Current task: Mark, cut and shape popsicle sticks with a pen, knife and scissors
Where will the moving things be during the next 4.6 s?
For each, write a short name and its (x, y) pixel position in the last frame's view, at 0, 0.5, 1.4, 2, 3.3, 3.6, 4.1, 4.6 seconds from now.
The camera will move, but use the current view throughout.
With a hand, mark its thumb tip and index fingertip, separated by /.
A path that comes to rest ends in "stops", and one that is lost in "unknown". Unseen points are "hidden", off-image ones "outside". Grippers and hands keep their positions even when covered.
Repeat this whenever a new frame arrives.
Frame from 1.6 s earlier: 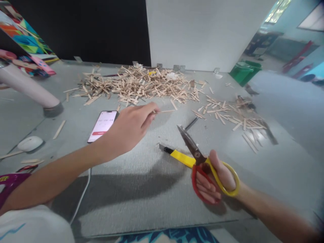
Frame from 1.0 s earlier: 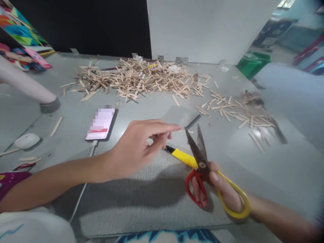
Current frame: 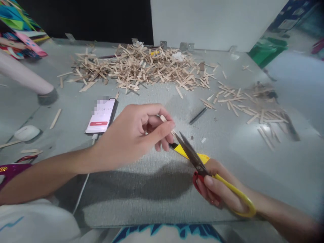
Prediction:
wooden popsicle stick: (169, 127) (170, 138) (175, 125) (177, 122) (179, 123) stops
left hand: (177, 124)/(173, 131) (172, 122)/(170, 136) (182, 125)/(185, 127) (181, 133)/(187, 123) (174, 137)/(182, 133) (175, 139)/(182, 137) (175, 140)/(182, 136) (173, 138)/(177, 139)
right hand: (203, 180)/(208, 198) (201, 176)/(206, 197) (193, 175)/(209, 196) (205, 164)/(209, 200) (200, 168)/(206, 201) (198, 171)/(204, 198) (193, 167)/(204, 196) (195, 169)/(210, 201)

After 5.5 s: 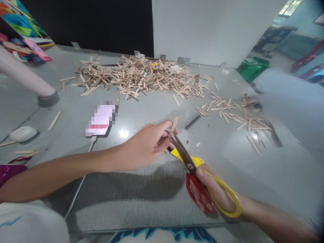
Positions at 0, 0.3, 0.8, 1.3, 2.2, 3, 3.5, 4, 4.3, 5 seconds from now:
red and yellow handled scissors: (196, 173) (197, 173) (196, 173) (196, 173) (195, 171) (201, 175) (198, 173) (196, 173) (203, 172) (198, 171)
left hand: (173, 138)/(173, 140) (172, 137)/(174, 138) (173, 139)/(176, 139) (169, 138)/(174, 141) (172, 137)/(172, 139) (175, 140)/(179, 139) (171, 145)/(179, 142) (168, 141)/(172, 143) (168, 139)/(177, 144) (168, 142)/(168, 148)
right hand: (195, 167)/(200, 204) (195, 165)/(201, 201) (192, 167)/(200, 200) (189, 170)/(202, 197) (193, 165)/(202, 198) (197, 171)/(210, 209) (195, 169)/(204, 200) (192, 169)/(207, 201) (205, 160)/(219, 199) (203, 162)/(206, 198)

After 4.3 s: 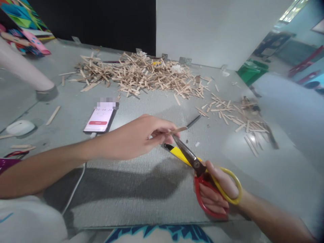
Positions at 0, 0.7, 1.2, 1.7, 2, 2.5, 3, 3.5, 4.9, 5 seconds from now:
red and yellow handled scissors: (202, 171) (197, 170) (196, 171) (196, 171) (194, 169) (196, 159) (198, 163) (198, 162) (200, 170) (198, 171)
wooden popsicle stick: (177, 130) (175, 128) (176, 130) (176, 131) (173, 133) (172, 116) (174, 118) (173, 113) (177, 123) (176, 122)
left hand: (169, 138)/(178, 142) (169, 140)/(169, 147) (169, 141)/(170, 147) (169, 145)/(170, 152) (163, 136)/(167, 142) (171, 128)/(169, 128) (167, 118)/(173, 123) (174, 123)/(167, 126) (178, 138)/(180, 129) (178, 139)/(181, 129)
right hand: (205, 159)/(217, 197) (203, 161)/(204, 197) (200, 165)/(201, 198) (193, 169)/(205, 198) (190, 165)/(203, 197) (196, 152)/(184, 179) (194, 155)/(194, 186) (199, 157)/(190, 184) (196, 170)/(197, 195) (193, 170)/(196, 195)

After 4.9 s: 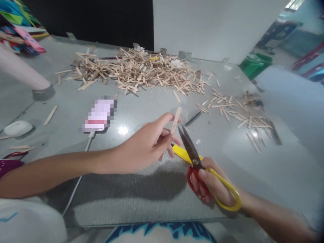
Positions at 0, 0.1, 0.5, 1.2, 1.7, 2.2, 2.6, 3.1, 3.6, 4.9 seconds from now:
red and yellow handled scissors: (200, 168) (198, 169) (198, 169) (196, 170) (197, 169) (198, 168) (198, 168) (196, 167) (202, 161) (196, 168)
wooden popsicle stick: (176, 120) (175, 120) (176, 121) (176, 123) (175, 122) (176, 123) (173, 122) (175, 126) (171, 113) (174, 130)
left hand: (177, 136)/(180, 127) (177, 138)/(180, 126) (173, 139)/(179, 131) (173, 141)/(180, 131) (176, 142)/(178, 134) (167, 133)/(174, 134) (172, 138)/(170, 137) (168, 137)/(174, 139) (166, 118)/(169, 120) (164, 133)/(174, 133)
right hand: (196, 169)/(197, 192) (193, 169)/(197, 193) (192, 169)/(196, 193) (186, 167)/(194, 190) (186, 164)/(200, 195) (192, 161)/(207, 196) (196, 159)/(201, 192) (188, 162)/(203, 194) (196, 155)/(202, 186) (185, 167)/(201, 190)

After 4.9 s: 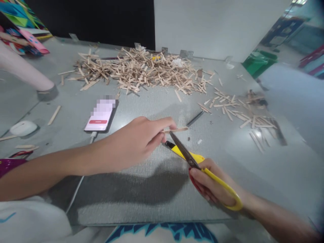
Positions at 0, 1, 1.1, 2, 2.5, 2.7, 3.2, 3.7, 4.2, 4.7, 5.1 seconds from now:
red and yellow handled scissors: (198, 169) (201, 168) (201, 168) (196, 167) (201, 148) (211, 131) (220, 125) stops
yellow utility knife: (179, 152) (179, 152) (179, 152) (179, 152) (179, 152) (179, 152) (179, 152) (181, 153) (192, 145) (190, 147) (189, 147)
wooden popsicle stick: (176, 130) (176, 124) (177, 128) (177, 129) (168, 117) (164, 122) (164, 118) (174, 121) (168, 129) stops
left hand: (165, 133)/(176, 133) (172, 129)/(175, 128) (174, 132)/(176, 131) (166, 132)/(174, 134) (166, 120)/(164, 120) (172, 121)/(161, 121) (178, 129)/(171, 118) (177, 131)/(180, 128) (173, 138)/(174, 133) (173, 139)/(174, 134) (172, 141)/(173, 135)
right hand: (187, 168)/(202, 191) (202, 162)/(203, 197) (200, 162)/(202, 197) (191, 161)/(205, 194) (194, 140)/(199, 164) (200, 130)/(211, 142) (215, 126)/(216, 125) (181, 157)/(176, 145) (193, 148)/(187, 138) (192, 153)/(185, 140) (196, 156)/(185, 141)

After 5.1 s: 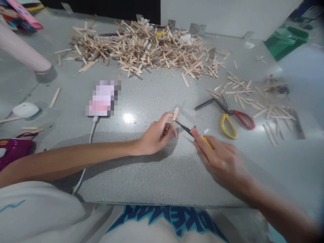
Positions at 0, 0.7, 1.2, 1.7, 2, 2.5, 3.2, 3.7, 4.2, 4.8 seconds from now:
yellow utility knife: (195, 136) (195, 139) (193, 138) (194, 142) (195, 138) (195, 136) (202, 126) (202, 127) (212, 133) (205, 139)
wooden popsicle stick: (175, 117) (176, 119) (177, 119) (177, 120) (176, 117) (174, 115) (179, 118) (178, 120) (188, 133) (188, 138)
left hand: (177, 129)/(178, 123) (174, 133)/(177, 127) (175, 132)/(178, 127) (175, 129)/(178, 126) (175, 128)/(178, 125) (179, 124)/(179, 121) (174, 119)/(171, 132) (171, 122)/(174, 127) (180, 134)/(179, 136) (178, 135)/(181, 136)
right hand: (201, 146)/(191, 128) (199, 151)/(188, 135) (195, 147)/(190, 132) (194, 145)/(189, 132) (193, 139)/(188, 131) (196, 145)/(189, 131) (205, 135)/(201, 120) (204, 134)/(201, 120) (196, 136)/(197, 138) (190, 138)/(196, 146)

